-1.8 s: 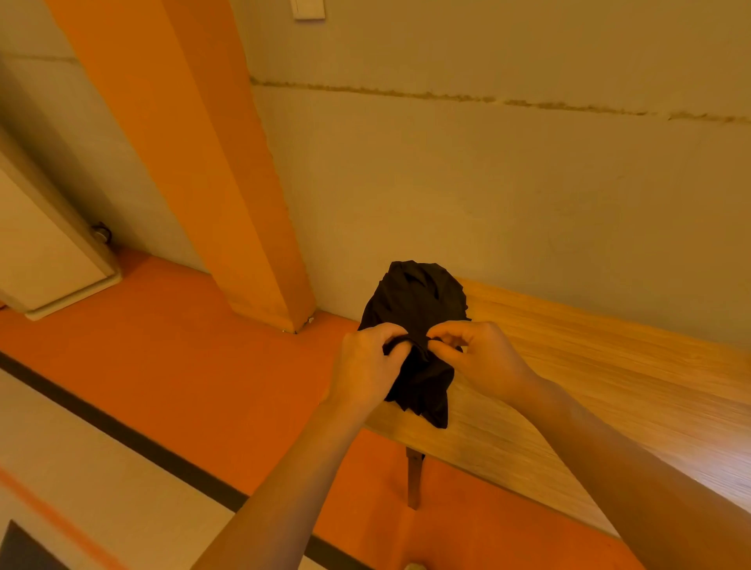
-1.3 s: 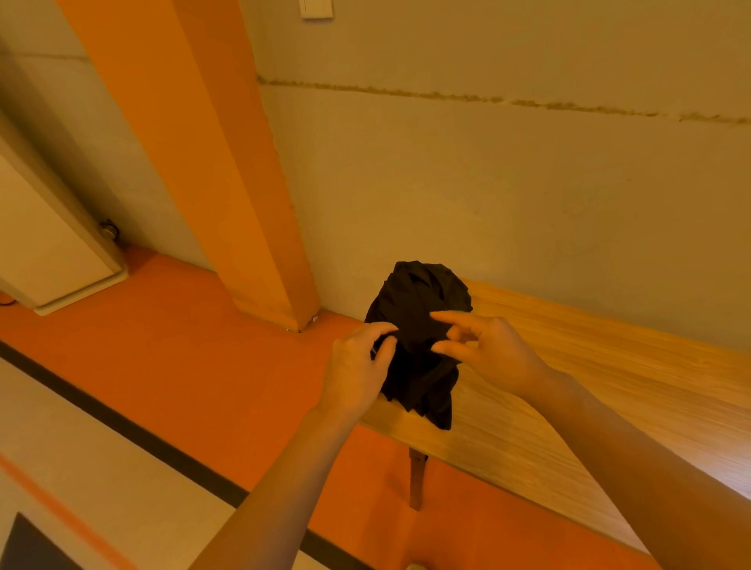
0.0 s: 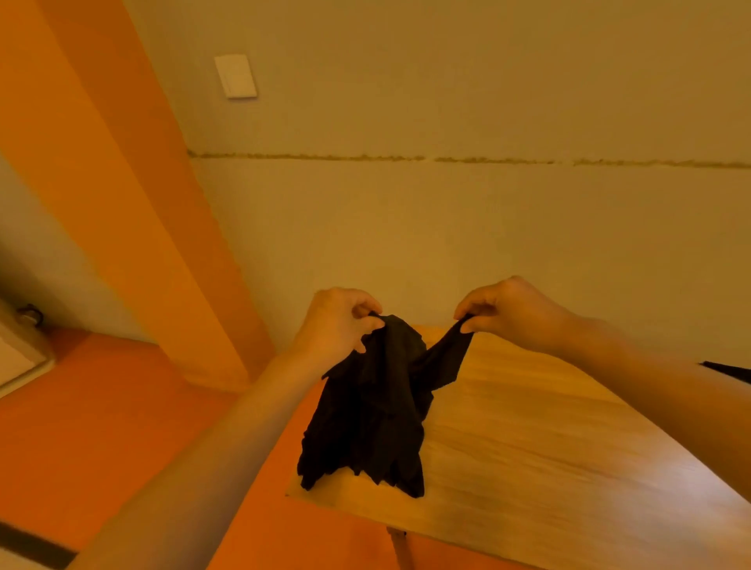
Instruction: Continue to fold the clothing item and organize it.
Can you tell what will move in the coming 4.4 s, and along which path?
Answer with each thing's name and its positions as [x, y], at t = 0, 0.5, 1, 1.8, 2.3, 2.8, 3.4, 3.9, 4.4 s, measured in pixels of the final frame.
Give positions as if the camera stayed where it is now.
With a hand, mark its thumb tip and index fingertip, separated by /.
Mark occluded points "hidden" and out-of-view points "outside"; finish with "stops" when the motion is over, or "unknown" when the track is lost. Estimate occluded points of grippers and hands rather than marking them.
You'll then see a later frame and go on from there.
black sleeveless shirt panel: [393, 382] [471, 300] [611, 240] [671, 175] [669, 263] [649, 381] [608, 444] [610, 473] [615, 468]
left hand: [381, 320]/[383, 310] [508, 167]/[508, 162] [569, 55]/[556, 57] [513, 75]/[513, 73] [510, 175]/[508, 168] [468, 398]/[484, 395] [444, 532]/[462, 518] outside [496, 517]/[493, 500]
right hand: [461, 328]/[453, 320] [543, 182]/[538, 184] [723, 75]/[722, 76] outside outside outside outside outside outside

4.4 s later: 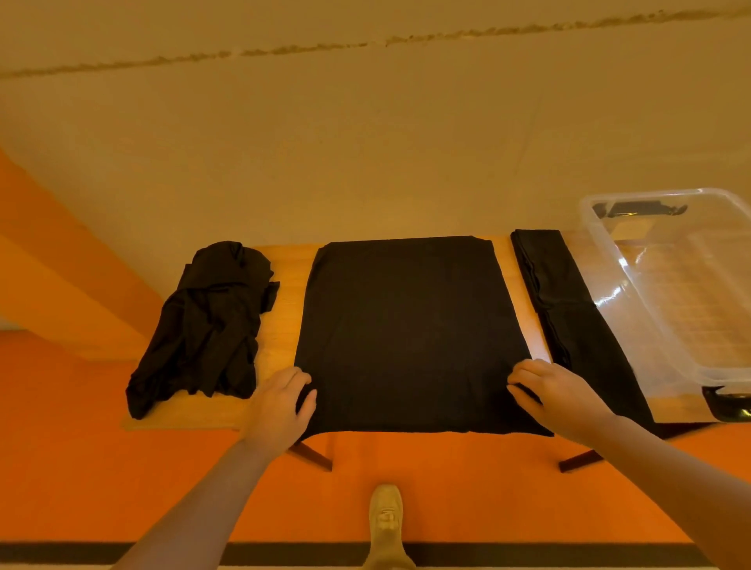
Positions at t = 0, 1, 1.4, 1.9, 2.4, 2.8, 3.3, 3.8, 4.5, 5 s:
black sleeveless shirt panel: [411, 331] [395, 322] [396, 317] [402, 321] [405, 320] [407, 328] [412, 338] [416, 352] [414, 334] [399, 285]
left hand: [313, 397]/[311, 384] [323, 267]/[312, 252] [338, 260]/[329, 244] [341, 260]/[337, 242] [341, 370]/[333, 348] [316, 452]/[313, 402] [279, 455]/[288, 431] [261, 470]/[274, 446] [268, 383]/[268, 375] [284, 244]/[282, 243]
right hand: [510, 390]/[504, 384] [399, 280]/[402, 263] [434, 254]/[446, 240] [444, 257]/[452, 241] [459, 363]/[457, 335] [493, 436]/[492, 391] [564, 456]/[535, 423] [587, 464]/[572, 439] [579, 385]/[567, 377] [532, 238]/[531, 236]

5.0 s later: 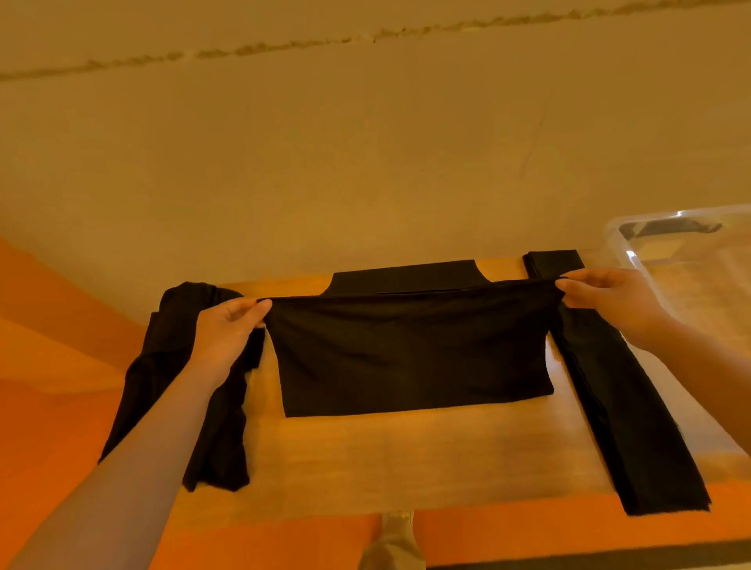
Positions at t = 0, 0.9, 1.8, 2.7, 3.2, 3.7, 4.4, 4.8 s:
black sleeveless shirt panel: [411, 343] [409, 316] [412, 375] [420, 402] [418, 390] [419, 385] [424, 385] [426, 379]
left hand: [269, 300]/[266, 296] [363, 302]/[355, 282] [345, 435]/[326, 397] [361, 398]/[342, 361] [380, 312]/[362, 283] [339, 331]/[332, 316] [305, 355]/[307, 343] [303, 340]/[303, 334]
right hand: [563, 281]/[559, 276] [462, 281]/[464, 268] [519, 423]/[528, 379] [486, 387]/[492, 349] [450, 303]/[462, 275] [490, 318]/[486, 296] [525, 328]/[521, 318] [544, 316]/[536, 308]

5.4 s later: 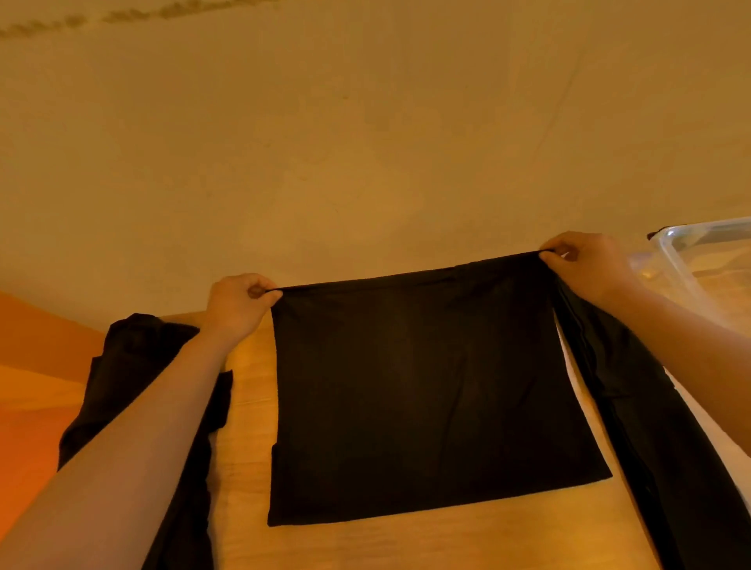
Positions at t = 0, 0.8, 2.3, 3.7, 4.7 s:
black sleeveless shirt panel: [422, 390] [424, 383] [429, 441] [448, 548] [426, 421]
left hand: [279, 289]/[277, 288] [364, 327]/[338, 290] [342, 553]/[318, 490] outside [252, 375]/[251, 365]
right hand: [545, 253]/[539, 252] [478, 303]/[489, 271] [553, 528]/[556, 458] outside [584, 339]/[579, 331]

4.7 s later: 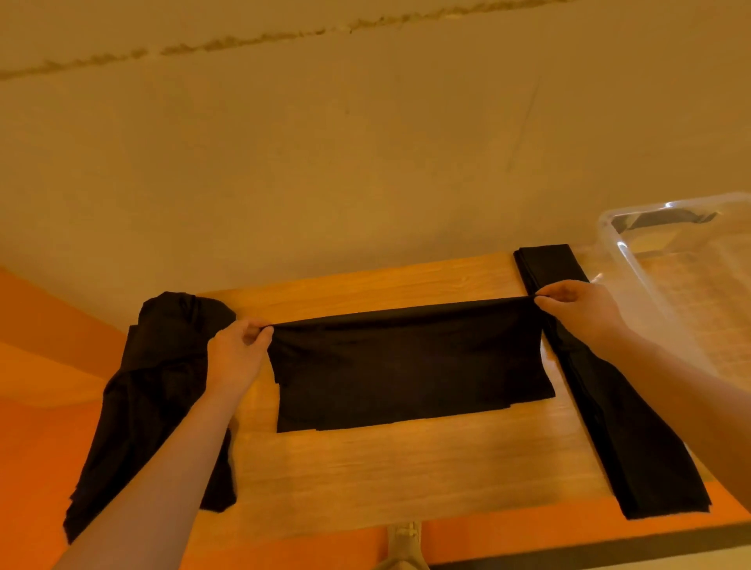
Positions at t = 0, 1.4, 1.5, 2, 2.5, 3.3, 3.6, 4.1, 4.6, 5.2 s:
black sleeveless shirt panel: [411, 364] [382, 363] [382, 364] [385, 366] [399, 367] [396, 331] [390, 272] [367, 225] [368, 228] [385, 233]
left hand: [269, 326]/[268, 320] [382, 366]/[396, 371] [375, 366]/[397, 370] [379, 339]/[384, 340] [401, 319]/[392, 313] [346, 268]/[351, 268] [307, 200]/[308, 199] [259, 134]/[259, 125] [273, 124]/[270, 129] [307, 250]/[308, 242]
right hand: [539, 297]/[536, 291] [396, 373]/[389, 369] [392, 375]/[389, 369] [401, 375]/[400, 368] [396, 383]/[394, 375] [468, 342]/[469, 324] [503, 252]/[505, 236] [513, 124]/[510, 114] [475, 103]/[475, 104] [481, 237]/[477, 226]

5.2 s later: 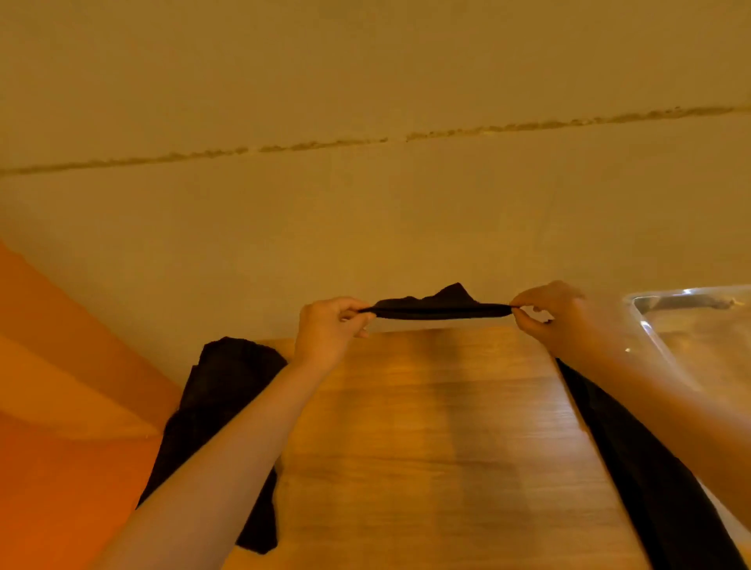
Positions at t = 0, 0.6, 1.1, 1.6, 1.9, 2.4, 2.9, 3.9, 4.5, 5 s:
black sleeveless shirt panel: [437, 306] [438, 443] [451, 480] [445, 463] [445, 462] [446, 463] [443, 445] [447, 465] [451, 478] [464, 513]
left hand: [371, 315]/[371, 309] [384, 557]/[385, 539] outside/[395, 557] [438, 506]/[411, 459] [434, 507]/[402, 459] [433, 419]/[417, 387] [432, 396]/[401, 359] [431, 554]/[420, 502] outside outside
right hand: [519, 314]/[515, 304] [542, 535]/[530, 520] outside/[526, 559] [455, 507]/[460, 454] [467, 501]/[482, 451] [440, 417]/[449, 383] [440, 389]/[460, 356] [487, 557]/[472, 502] outside/[516, 559] outside

